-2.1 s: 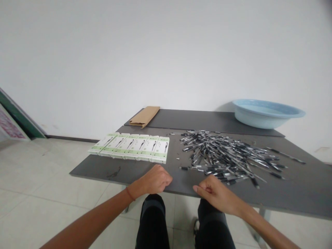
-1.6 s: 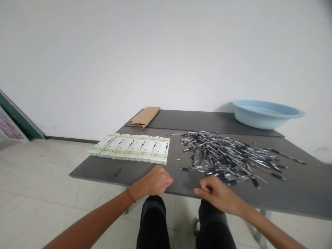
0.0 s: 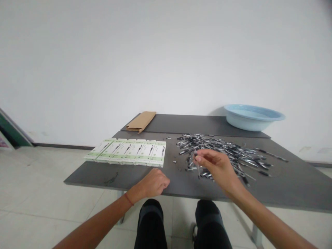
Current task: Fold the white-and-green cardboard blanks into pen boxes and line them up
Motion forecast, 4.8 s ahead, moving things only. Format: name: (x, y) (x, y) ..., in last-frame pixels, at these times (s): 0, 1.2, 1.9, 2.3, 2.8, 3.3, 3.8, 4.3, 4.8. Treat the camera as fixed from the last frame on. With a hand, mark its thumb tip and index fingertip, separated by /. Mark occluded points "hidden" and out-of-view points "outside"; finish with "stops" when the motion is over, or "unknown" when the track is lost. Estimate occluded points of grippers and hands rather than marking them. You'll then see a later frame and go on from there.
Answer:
clear pen barrel with black grip: (198, 167) (187, 179) (193, 178) stops
right hand: (195, 158)/(194, 156) (189, 181)/(184, 178) (239, 187)/(245, 199) (244, 191)/(247, 203) unknown

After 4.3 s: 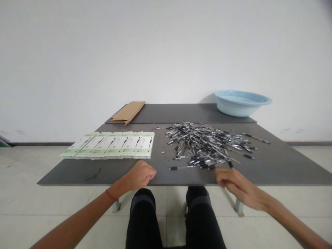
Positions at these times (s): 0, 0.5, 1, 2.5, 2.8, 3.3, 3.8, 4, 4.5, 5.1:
clear pen barrel with black grip: (180, 168) (180, 168) (180, 168) (179, 167) (202, 166) (225, 167) (227, 167) (222, 167) (213, 165) (207, 161)
thin pen ink refill: hidden hidden hidden hidden hidden hidden hidden hidden (170, 154) (175, 161)
left hand: (148, 177)/(147, 181) (149, 177)/(147, 180) (149, 177)/(147, 180) (148, 177)/(146, 182) (151, 176)/(149, 181) (186, 151)/(183, 150) (183, 150)/(179, 147) (178, 145)/(176, 146) (171, 152)/(173, 153) (164, 162)/(171, 165)
right hand: (222, 183)/(225, 191) (226, 170)/(233, 179) (223, 168)/(228, 176) (182, 166)/(184, 170) (200, 165)/(197, 166) (227, 173)/(222, 172) (228, 171)/(224, 171) (223, 170)/(220, 169) (213, 167)/(211, 168) (210, 164)/(206, 164)

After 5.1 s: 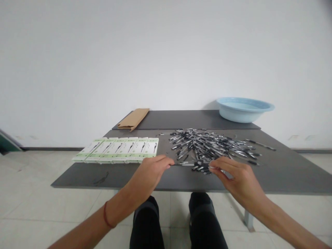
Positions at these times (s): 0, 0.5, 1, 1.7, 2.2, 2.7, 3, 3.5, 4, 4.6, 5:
clear pen barrel with black grip: (210, 165) (202, 172) (201, 172) (212, 169) (211, 179) (207, 179) (206, 179) (201, 177) (193, 177) (194, 174) (194, 174)
thin pen ink refill: (179, 165) (175, 170) (173, 170) (153, 174) (156, 183) (165, 189) (172, 187) (169, 183) (163, 173) stops
left hand: (170, 166)/(176, 169) (164, 173)/(170, 174) (162, 175)/(168, 174) (120, 188)/(147, 175) (125, 195)/(151, 185) (135, 212)/(163, 190) (145, 214)/(170, 188) (143, 199)/(164, 186) (155, 175)/(160, 176) (162, 194)/(159, 202) (163, 189)/(161, 197)
right hand: (213, 168)/(209, 169) (206, 174)/(201, 175) (206, 173)/(200, 176) (214, 165)/(209, 164) (211, 177)/(205, 176) (210, 176)/(201, 174) (209, 176)/(201, 174) (207, 175)/(200, 176) (201, 180)/(195, 177) (207, 185)/(212, 197) (203, 181)/(204, 190)

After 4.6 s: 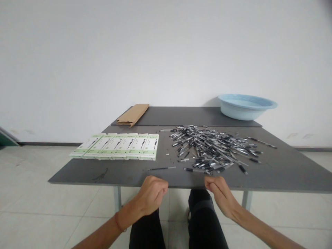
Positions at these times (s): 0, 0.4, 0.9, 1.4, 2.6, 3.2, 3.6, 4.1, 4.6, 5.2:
clear pen barrel with black grip: (196, 171) (196, 171) (190, 171) (200, 177) (201, 173) (201, 173) (200, 173) (201, 177) (200, 178) (201, 175)
thin pen ink refill: (162, 169) (162, 169) (164, 169) (170, 173) (163, 170) (160, 167) (168, 174) (173, 175) (174, 177) (191, 174)
left hand: (163, 191)/(160, 199) (164, 186)/(162, 194) (158, 170)/(158, 173) (156, 177)/(163, 172) (152, 178)/(159, 173) (142, 174)/(153, 169) (152, 181)/(161, 174) (158, 182)/(167, 176) (160, 183)/(167, 177) (178, 193)/(188, 183)
right hand: (209, 182)/(214, 195) (205, 179)/(206, 187) (190, 171)/(189, 173) (202, 180)/(196, 177) (202, 175)/(196, 174) (203, 174)/(197, 174) (201, 175)/(195, 174) (199, 177)/(193, 178) (198, 178)/(193, 180) (200, 175)/(193, 175)

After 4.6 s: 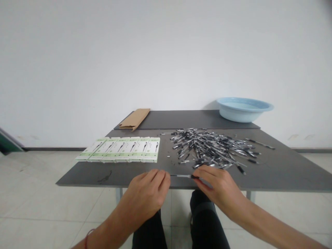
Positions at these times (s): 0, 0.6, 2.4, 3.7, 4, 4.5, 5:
clear pen barrel with black grip: (198, 177) (199, 174) (208, 175) (206, 174) stops
thin pen ink refill: (174, 176) (189, 173) hidden hidden hidden hidden hidden
small silver pen tip cone: (168, 157) (168, 157) hidden hidden hidden (171, 148) (183, 169)
left hand: (161, 181)/(168, 176) (177, 189)/(186, 180) (164, 152)/(169, 152) (172, 153)/(171, 147) (171, 151)/(171, 145) (174, 149)/(172, 146) (183, 171)/(185, 172)
right hand: (196, 177)/(191, 179) (198, 174)/(192, 175) (207, 176)/(204, 175) (206, 175)/(203, 175) stops

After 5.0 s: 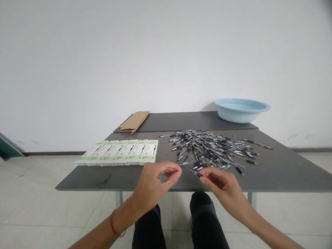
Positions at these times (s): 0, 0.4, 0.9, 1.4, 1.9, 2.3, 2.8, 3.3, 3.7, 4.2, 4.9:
clear pen barrel with black grip: (202, 176) (200, 181) (203, 184) (203, 186) (203, 187) (204, 187) (204, 187) (203, 188) (203, 188) (203, 189) (209, 212)
small silver pen tip cone: (181, 171) (184, 175) (187, 180) (188, 184) (188, 186) (186, 185) (188, 186) (186, 187) (187, 186) (186, 188) (188, 194)
left hand: (179, 173)/(181, 174) (181, 178)/(185, 179) (186, 181)/(189, 183) (186, 186)/(189, 187) (187, 185)/(188, 190) (188, 189)/(188, 183) (187, 186)/(188, 186) (185, 187)/(190, 185) (186, 186)/(188, 191) (184, 188)/(188, 192) (182, 205)/(197, 203)
right hand: (200, 177)/(198, 176) (197, 181)/(195, 182) (196, 184)/(195, 184) (194, 186)/(193, 188) (196, 189)/(193, 189) (195, 188)/(192, 188) (195, 189)/(192, 188) (194, 190)/(191, 189) (194, 189)/(190, 188) (194, 189)/(189, 191) (190, 201)/(195, 208)

